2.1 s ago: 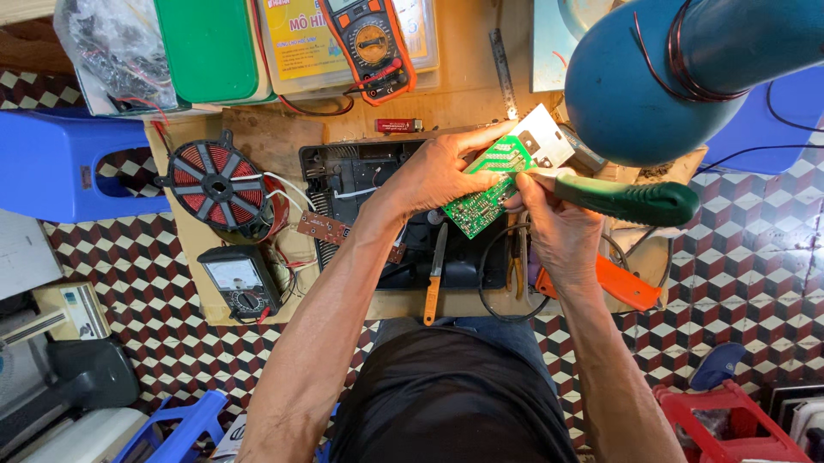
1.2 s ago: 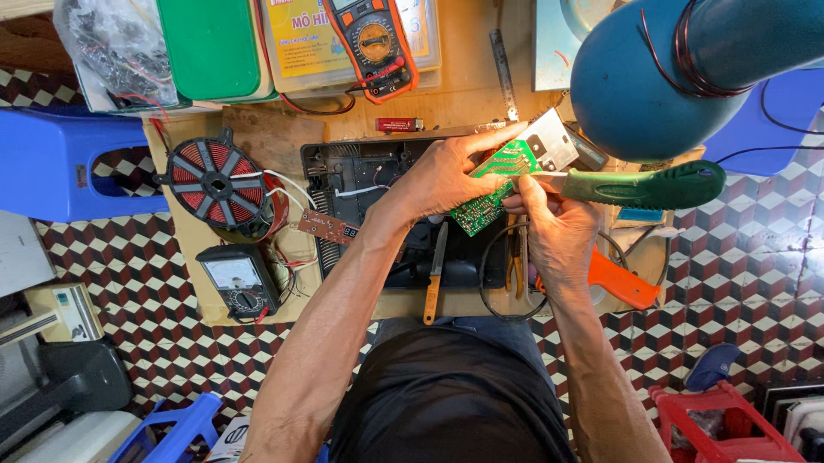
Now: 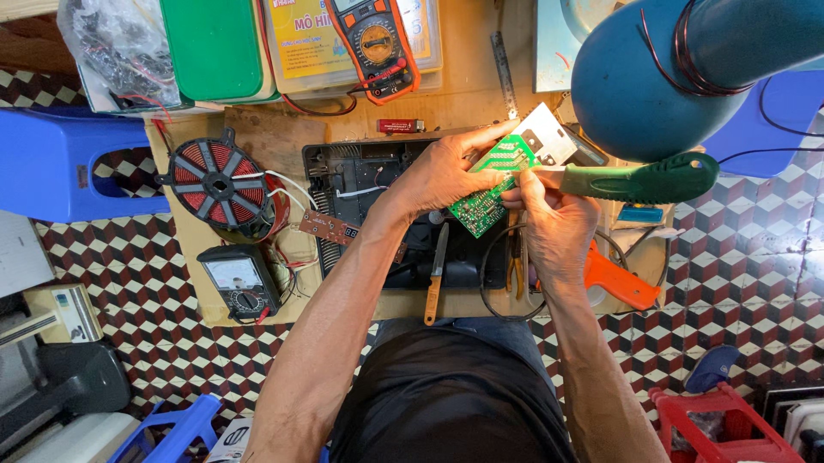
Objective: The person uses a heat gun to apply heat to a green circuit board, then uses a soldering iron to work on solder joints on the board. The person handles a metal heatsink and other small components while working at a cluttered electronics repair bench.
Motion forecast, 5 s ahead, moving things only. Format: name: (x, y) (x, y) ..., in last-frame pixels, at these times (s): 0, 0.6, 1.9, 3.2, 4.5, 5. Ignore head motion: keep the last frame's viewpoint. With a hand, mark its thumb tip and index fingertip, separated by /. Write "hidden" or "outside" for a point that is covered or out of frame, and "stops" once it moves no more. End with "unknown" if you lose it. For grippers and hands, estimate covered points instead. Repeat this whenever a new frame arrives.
green circuit board with metal heatsink: (507, 168) (507, 167) (506, 164) (478, 160) stops
green-handled knife: (627, 181) (607, 204) (611, 183) (590, 197) (592, 209) (572, 221)
left hand: (502, 181)/(519, 123) (500, 178)/(511, 121) (498, 177)/(502, 118) (478, 180)/(447, 142) (488, 187)/(451, 149) (483, 187)/(448, 148)
right hand: (527, 174)/(521, 170) (526, 190)/(535, 176) (522, 177)/(520, 173) (494, 184)/(501, 176) (503, 187)/(507, 181) (495, 190)/(504, 185)

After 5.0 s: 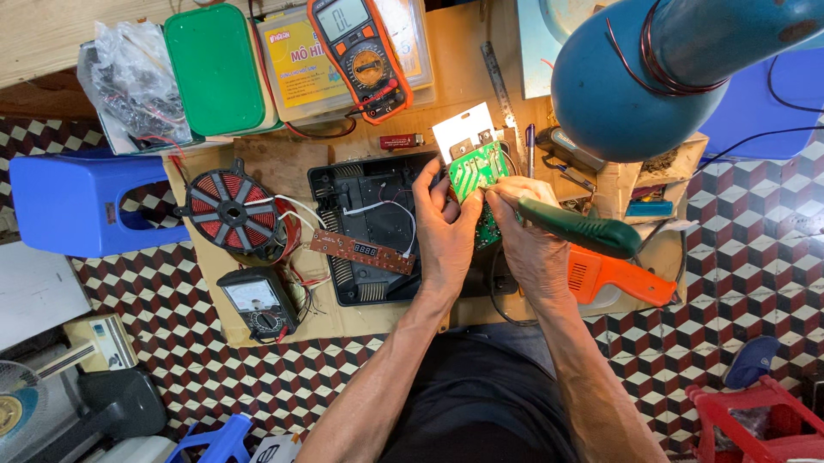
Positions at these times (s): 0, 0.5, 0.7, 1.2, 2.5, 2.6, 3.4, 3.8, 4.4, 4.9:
green-handled knife: (566, 223) (552, 220) (544, 219) (542, 218) (547, 210) (551, 206) (553, 204) (555, 200) (555, 203) (570, 194)
left hand: (478, 195)/(441, 160) (467, 196)/(443, 155) (467, 197)/(442, 151) (468, 193)/(447, 142) stops

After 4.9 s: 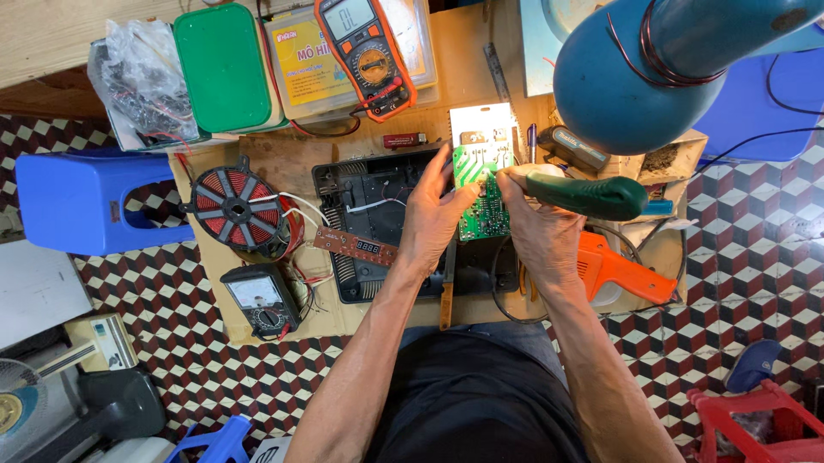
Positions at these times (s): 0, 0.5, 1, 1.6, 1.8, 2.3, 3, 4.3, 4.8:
green-handled knife: (573, 192) (569, 195) (574, 201) (599, 196) (578, 194) (550, 212) (554, 207) (551, 204) (555, 198)
right hand: (500, 181)/(503, 179) (498, 186)/(500, 181) (499, 192)/(504, 186) (511, 188)/(512, 183) (494, 198)/(498, 188) (490, 192)/(501, 186) stops

